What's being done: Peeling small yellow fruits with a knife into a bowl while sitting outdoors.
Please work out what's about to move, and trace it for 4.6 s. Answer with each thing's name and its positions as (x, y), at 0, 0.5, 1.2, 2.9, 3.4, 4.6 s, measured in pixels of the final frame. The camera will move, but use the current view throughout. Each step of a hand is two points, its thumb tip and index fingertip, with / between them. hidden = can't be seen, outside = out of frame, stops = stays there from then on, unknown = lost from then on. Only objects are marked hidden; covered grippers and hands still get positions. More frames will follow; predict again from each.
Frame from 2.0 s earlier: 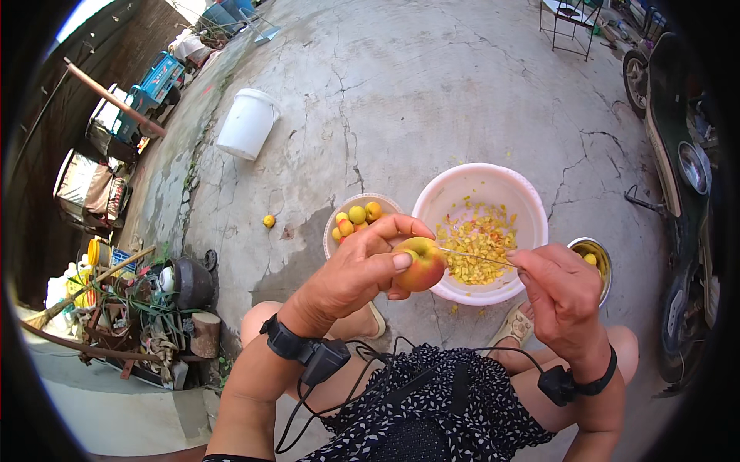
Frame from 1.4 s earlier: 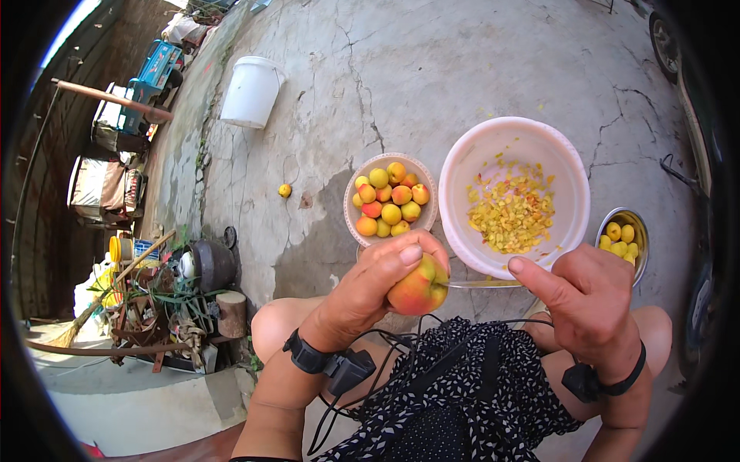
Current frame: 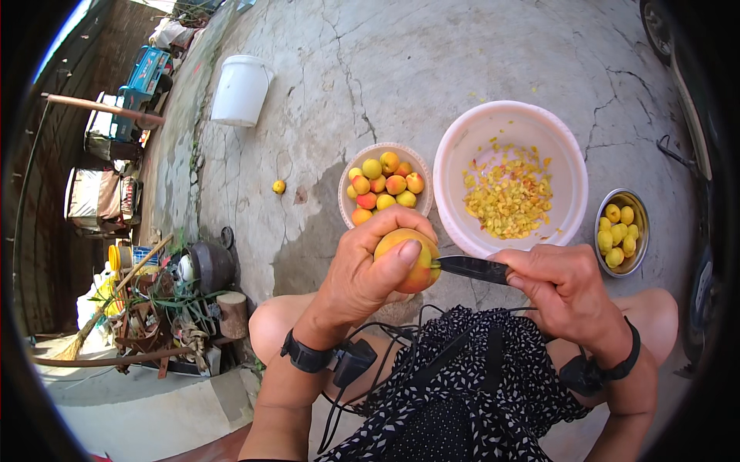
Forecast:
yellow-red peach: (407, 260) (407, 254) (415, 246) (454, 220) (459, 199) (444, 253)
steel paring knife: (495, 273) (493, 276) (498, 276) (515, 277) (510, 267) (536, 254)
left hand: (424, 242)/(429, 234) (418, 238)/(425, 220) (416, 246)/(424, 205) (483, 256)/(449, 208) (467, 213)/(475, 207) (439, 201)/(471, 236)
right hand: (523, 275)/(498, 257) (509, 281)/(491, 260) (512, 280)/(492, 260) (521, 276)/(512, 302) (525, 276)/(491, 274) (561, 256)/(547, 231)

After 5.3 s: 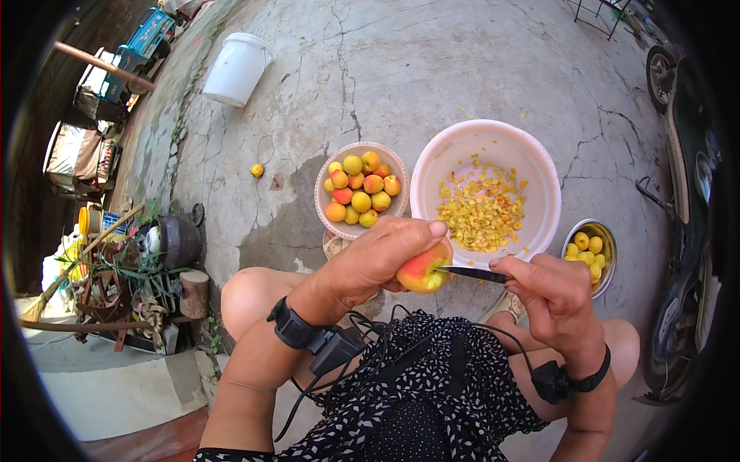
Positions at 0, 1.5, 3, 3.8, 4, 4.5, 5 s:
yellow-red peach: (423, 263) (427, 245) (443, 225) (463, 218) (465, 226) (467, 230) (469, 240)
steel paring knife: (496, 277) (492, 266) (528, 228) (487, 244) (479, 249) (482, 244) (482, 251)
left hand: (435, 220)/(444, 261) (430, 197)/(448, 239) (433, 198)/(448, 197) (448, 231)/(455, 182) (452, 233)/(467, 196) (457, 246)/(468, 203) (463, 260)/(469, 216)
right hand: (516, 283)/(500, 260) (519, 277)/(502, 248) (528, 259)/(528, 226) (514, 264)/(504, 232) stops

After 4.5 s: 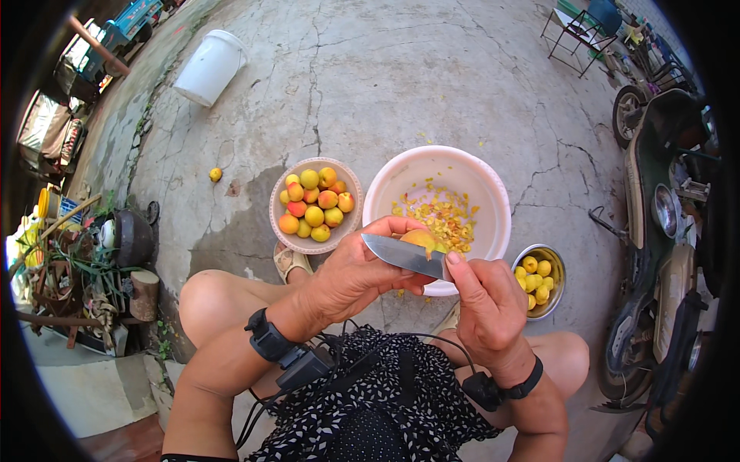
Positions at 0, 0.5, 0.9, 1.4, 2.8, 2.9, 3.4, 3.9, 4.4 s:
yellow-red peach: (419, 249) (420, 259) (419, 255) (424, 251) (424, 252) (425, 254) (425, 262) (424, 263) (426, 282)
steel paring knife: (432, 263) (432, 269) (467, 234) (421, 286) (425, 281) (427, 284) (427, 288) (429, 289) (459, 253)
left hand: (409, 264)/(421, 225) (414, 277)/(421, 237) (408, 277)/(423, 225) (416, 261)/(427, 221) (414, 249)/(432, 222) (416, 255)/(434, 224) (421, 267)/(439, 233) (419, 276)/(431, 235) (418, 295)/(433, 245)
right hand: (462, 284)/(453, 252) (463, 286)/(451, 256) (486, 263)/(483, 238) (455, 298)/(443, 268) (460, 297)/(449, 266) (460, 299)/(448, 267) (464, 302)/(451, 268) (466, 306)/(450, 271) (489, 275)/(481, 246)

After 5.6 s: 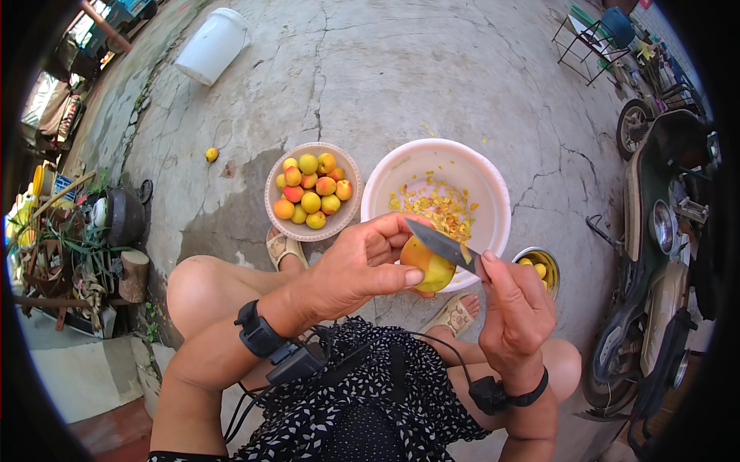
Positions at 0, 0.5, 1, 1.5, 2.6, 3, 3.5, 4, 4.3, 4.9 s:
steel paring knife: (465, 258) (475, 239) (437, 276) (484, 241) (453, 273) (448, 272) (426, 286) (462, 257) (426, 287) (470, 251)
left hand: (425, 275)/(434, 224) (419, 262)/(428, 223) (423, 285)/(430, 229) (419, 274)/(427, 214) (425, 288)/(432, 233) (423, 295)/(432, 236) (421, 300)/(430, 234) (433, 298)/(440, 235) (422, 305)/(431, 239) (423, 291)/(426, 224)
right hand: (490, 280)/(491, 250) (497, 271)/(493, 244) (468, 294)/(461, 261) (496, 273)/(497, 238) (481, 292)/(476, 259) (477, 293)/(467, 260) (461, 306)/(450, 271) (486, 284)/(481, 248) (464, 307)/(450, 270) (496, 269)/(494, 243)

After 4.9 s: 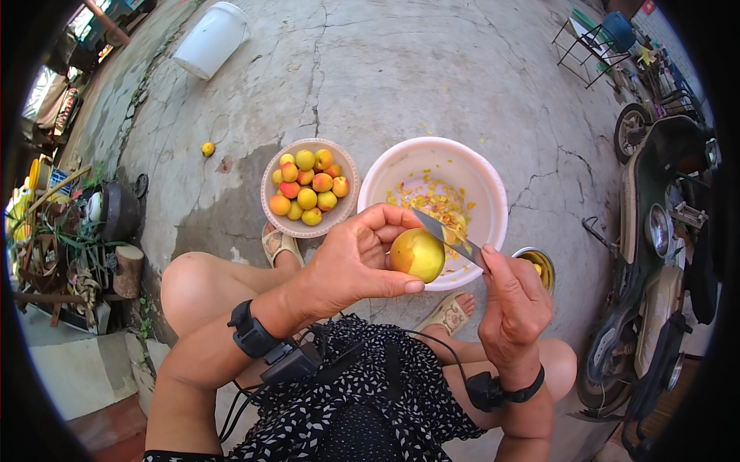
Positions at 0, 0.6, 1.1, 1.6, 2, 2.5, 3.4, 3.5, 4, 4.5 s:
yellow-red peach: (417, 256) (428, 262) (422, 277) (427, 271) (429, 280) (426, 268) (421, 263) (418, 266) (420, 272) (426, 275)
steel paring knife: (468, 249) (438, 280) (487, 240) (436, 289) (489, 240) (438, 290) (437, 285) (460, 262) (430, 295) (487, 244)
left hand: (421, 289)/(425, 222) (423, 297)/(437, 234) (413, 302)/(432, 235) (422, 291)/(432, 241) (419, 310)/(437, 237) (422, 303)/(428, 236) (416, 300)/(418, 232) (416, 300)/(417, 228) (418, 298)/(423, 240) (413, 305)/(430, 234)
right hand: (494, 268)/(492, 243) (470, 298)/(464, 263) (510, 267)/(506, 237) (469, 306)/(459, 272) (512, 266)/(507, 242) (471, 306)/(461, 273) (468, 300)/(457, 267) (481, 286)/(472, 254) (464, 305)/(452, 274) (506, 266)/(503, 245)

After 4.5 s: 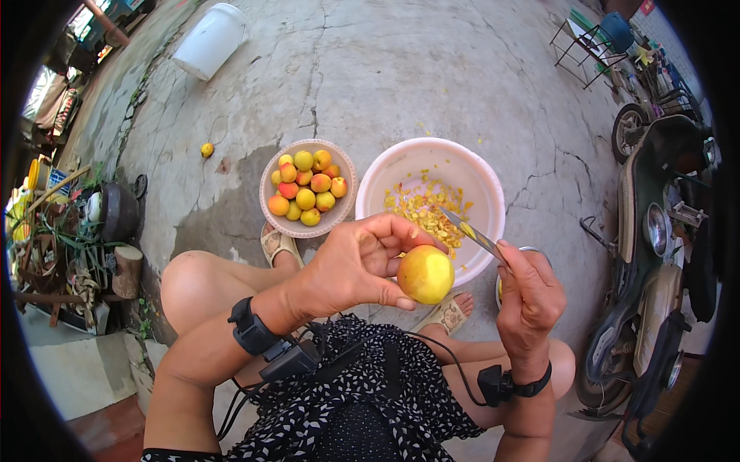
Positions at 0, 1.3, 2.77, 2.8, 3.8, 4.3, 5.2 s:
yellow-red peach: (425, 274) (410, 230) (416, 238) (416, 237) (423, 244) (422, 251) (422, 254)
steel paring knife: (486, 243) (416, 268) (413, 267) (416, 265) (420, 270) (428, 275) (458, 251)
left hand: (413, 304)/(429, 233) (378, 211)/(409, 214) (392, 224)/(411, 221) (392, 225)/(411, 222) (399, 238)/(412, 223) (403, 253)/(417, 227) (410, 260)/(421, 222)
right hand: (505, 264)/(501, 244) (446, 286)/(440, 255) (448, 284)/(436, 252) (450, 284)/(438, 251) (453, 293)/(441, 256) (459, 289)/(448, 261) (472, 272)/(473, 242)

